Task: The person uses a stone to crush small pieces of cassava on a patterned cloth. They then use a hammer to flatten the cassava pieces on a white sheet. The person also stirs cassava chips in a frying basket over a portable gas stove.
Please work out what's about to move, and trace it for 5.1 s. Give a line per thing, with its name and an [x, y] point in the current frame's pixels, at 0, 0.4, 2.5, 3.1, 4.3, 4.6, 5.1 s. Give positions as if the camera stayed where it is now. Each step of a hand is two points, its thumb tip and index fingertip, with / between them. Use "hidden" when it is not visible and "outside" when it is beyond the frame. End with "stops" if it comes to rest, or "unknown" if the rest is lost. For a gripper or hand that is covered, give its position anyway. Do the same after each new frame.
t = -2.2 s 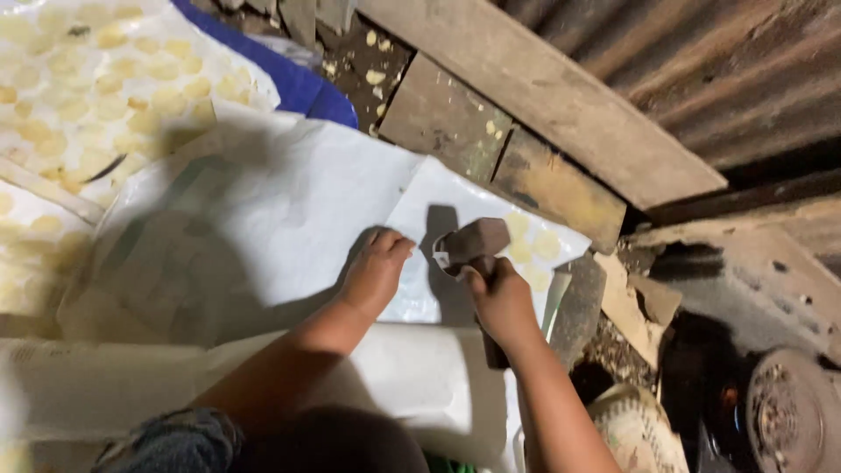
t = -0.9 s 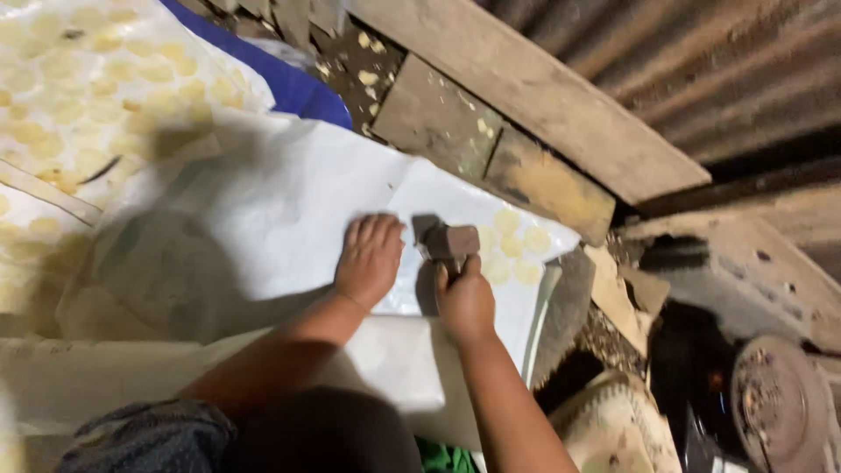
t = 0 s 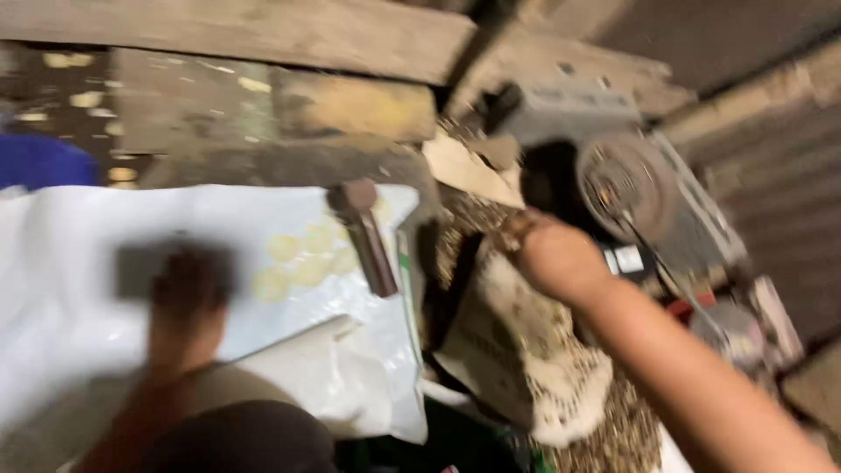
round grey pounding stone: hidden [631, 394] [631, 394] [602, 366] [588, 362] [595, 370] [603, 365]
left hand: [220, 293]/[206, 255] [212, 295]/[219, 222] [615, 296]/[608, 290] [552, 369]/[559, 365] [549, 356]/[551, 352] [553, 370]/[556, 356] [552, 369]/[558, 357]
right hand: [501, 256]/[510, 240] [557, 377]/[564, 339] [637, 265]/[629, 260] [590, 390]/[604, 356] [583, 377]/[590, 354] [587, 381]/[595, 356] [597, 375]/[605, 358]

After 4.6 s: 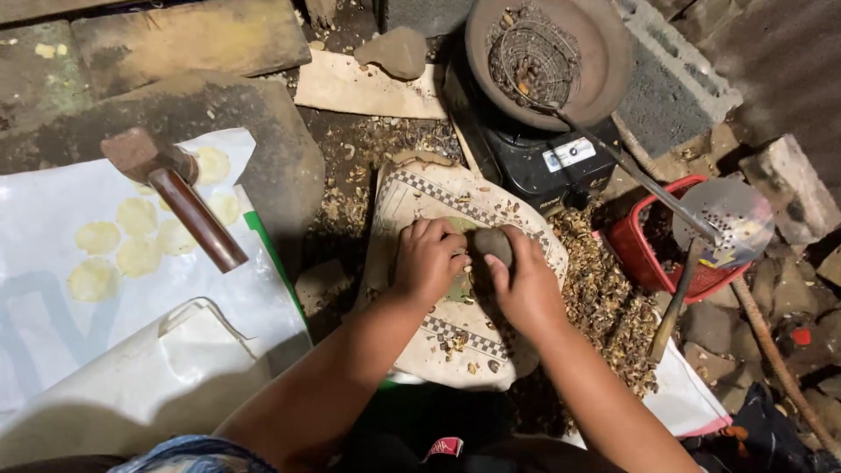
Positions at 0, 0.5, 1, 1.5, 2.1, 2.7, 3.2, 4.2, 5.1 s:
round grey pounding stone: [491, 247] [505, 240] [494, 243] [489, 243] [487, 236] [482, 227] [464, 231] [470, 221] [449, 241]
left hand: [463, 258]/[462, 242] [460, 257]/[462, 243] [454, 250]/[456, 238] [461, 253]/[459, 242] [454, 251]/[453, 239] [443, 244]/[442, 240] [444, 248]/[440, 228] [434, 245]/[436, 235] [430, 231]/[436, 220]
right hand: [486, 261]/[498, 231] [500, 253]/[514, 231] [491, 250]/[502, 225] [491, 264]/[497, 233] [484, 251]/[498, 222] [478, 243]/[487, 218] [466, 246]/[476, 216] [465, 241]/[480, 212] [453, 255]/[457, 223]

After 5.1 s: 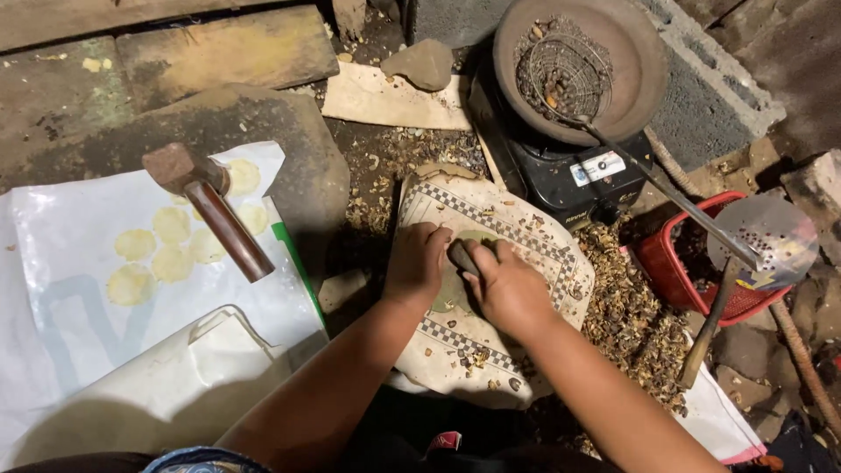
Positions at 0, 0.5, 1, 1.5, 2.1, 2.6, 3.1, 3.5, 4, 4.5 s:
round grey pounding stone: [465, 256] [460, 252] [492, 245] [484, 235] [455, 243] [459, 244] [551, 264] [560, 263] stops
left hand: [447, 245]/[453, 235] [445, 248]/[452, 236] [461, 260]/[460, 248] [449, 250]/[460, 229] [443, 259]/[435, 222] [450, 263]/[443, 226] [456, 256]/[459, 251] [446, 249]/[444, 254] [476, 271]/[475, 268] [449, 277]/[454, 287]
right hand: [469, 269]/[473, 238] [460, 274]/[470, 244] [486, 258]/[501, 232] [482, 251]/[497, 230] [460, 256]/[467, 224] [460, 259]/[473, 233] [538, 279]/[543, 252] [491, 244]/[498, 241] [622, 275]/[624, 273] [630, 282]/[633, 282]

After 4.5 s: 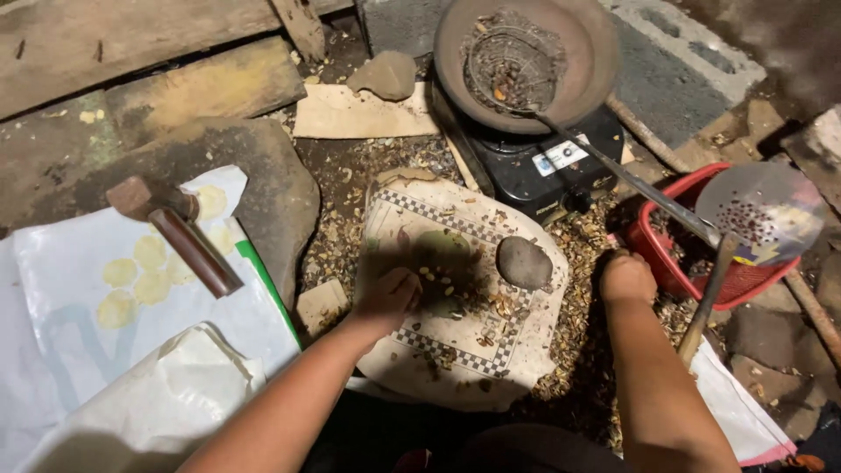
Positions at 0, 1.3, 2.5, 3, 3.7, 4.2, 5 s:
handful of small pale yellow cassava pieces: [438, 280] [438, 280] [438, 280] [404, 276] [358, 270] [412, 289] [433, 288]
left hand: [413, 279]/[420, 289] [397, 290]/[407, 285] [390, 264]/[388, 275] [379, 264]/[379, 286] [366, 241]/[357, 259] [407, 249]/[435, 235] [435, 245]/[453, 244]
right hand: [618, 262]/[622, 262] [440, 248]/[440, 240] [451, 273]/[447, 267] [418, 245]/[421, 248] [412, 255]/[413, 248] [499, 234]/[493, 231] [448, 263]/[453, 268]

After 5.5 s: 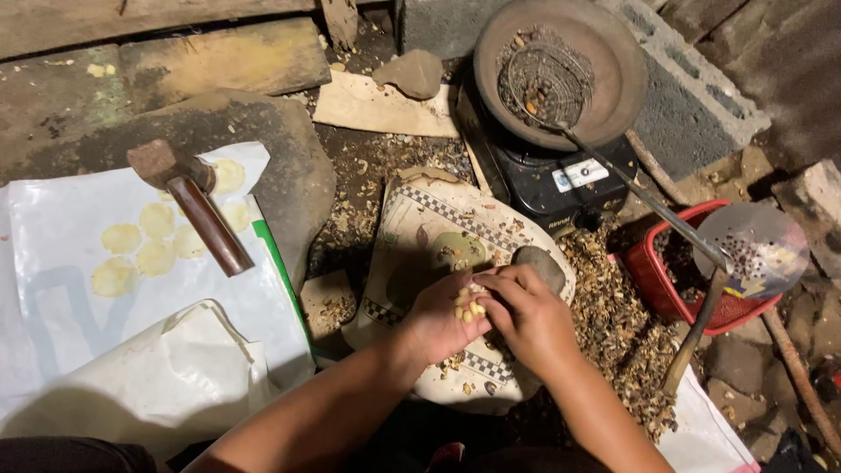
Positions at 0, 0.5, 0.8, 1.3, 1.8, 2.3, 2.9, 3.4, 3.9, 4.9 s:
hammer with brown handle: [191, 201] [191, 201] [191, 201] [191, 201] [191, 201] [191, 201] [162, 150] outside [110, 135] [97, 131]
white plastic sheet: [121, 269] [121, 269] [121, 269] [121, 269] [121, 269] [121, 269] [121, 269] [84, 302] [88, 290] [80, 297]
handful of small pale yellow cassava pieces: [469, 304] [430, 285] [406, 280] [424, 291] [456, 304] hidden hidden hidden hidden hidden
left hand: [473, 259]/[481, 272] [429, 241]/[441, 261] [417, 253]/[407, 264] [433, 258]/[423, 270] [451, 285]/[472, 280] [216, 119]/[240, 121] [127, 182]/[127, 174] [132, 187]/[124, 180] [82, 188]/[67, 178] [83, 198]/[67, 189]
right hand: [487, 295]/[485, 283] [497, 315]/[495, 308] [483, 311]/[488, 305] [490, 299]/[483, 286] [490, 284]/[482, 285] [489, 235]/[493, 221] [176, 163]/[214, 154] [38, 95]/[76, 128] [124, 152]/[167, 143] [117, 150]/[167, 143]

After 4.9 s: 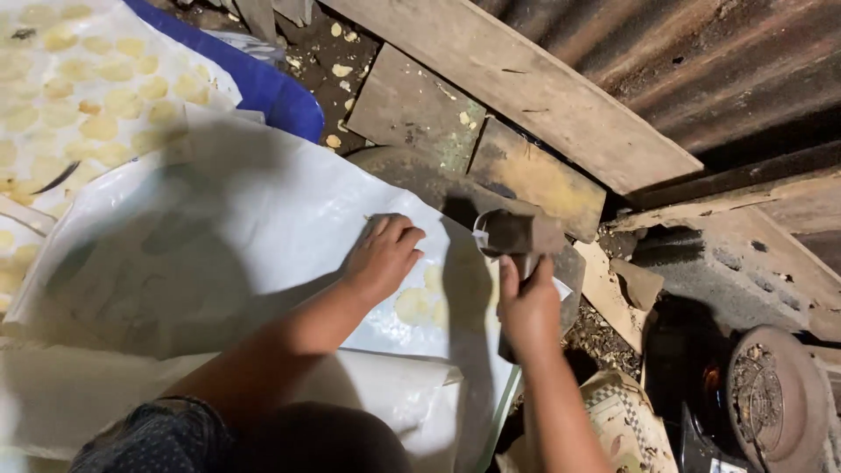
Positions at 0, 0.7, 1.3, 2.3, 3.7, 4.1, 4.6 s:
hammer with brown handle: [518, 263] [506, 269] [483, 275] [466, 284] [519, 263] [489, 268] [581, 260]
white plastic sheet: [269, 243] [265, 255] [280, 261] [278, 257] [281, 212] [296, 245] [277, 238]
left hand: [420, 253]/[419, 240] [425, 258]/[423, 257] [398, 268]/[407, 256] [399, 282]/[398, 262] [411, 236]/[409, 222] [405, 251]/[408, 245] [437, 250]/[439, 240]
right hand: [495, 265]/[516, 277] [499, 269]/[512, 279] [471, 276]/[491, 284] [450, 290]/[475, 285] [492, 261]/[517, 267] [475, 272]/[498, 272] [555, 256]/[553, 274]

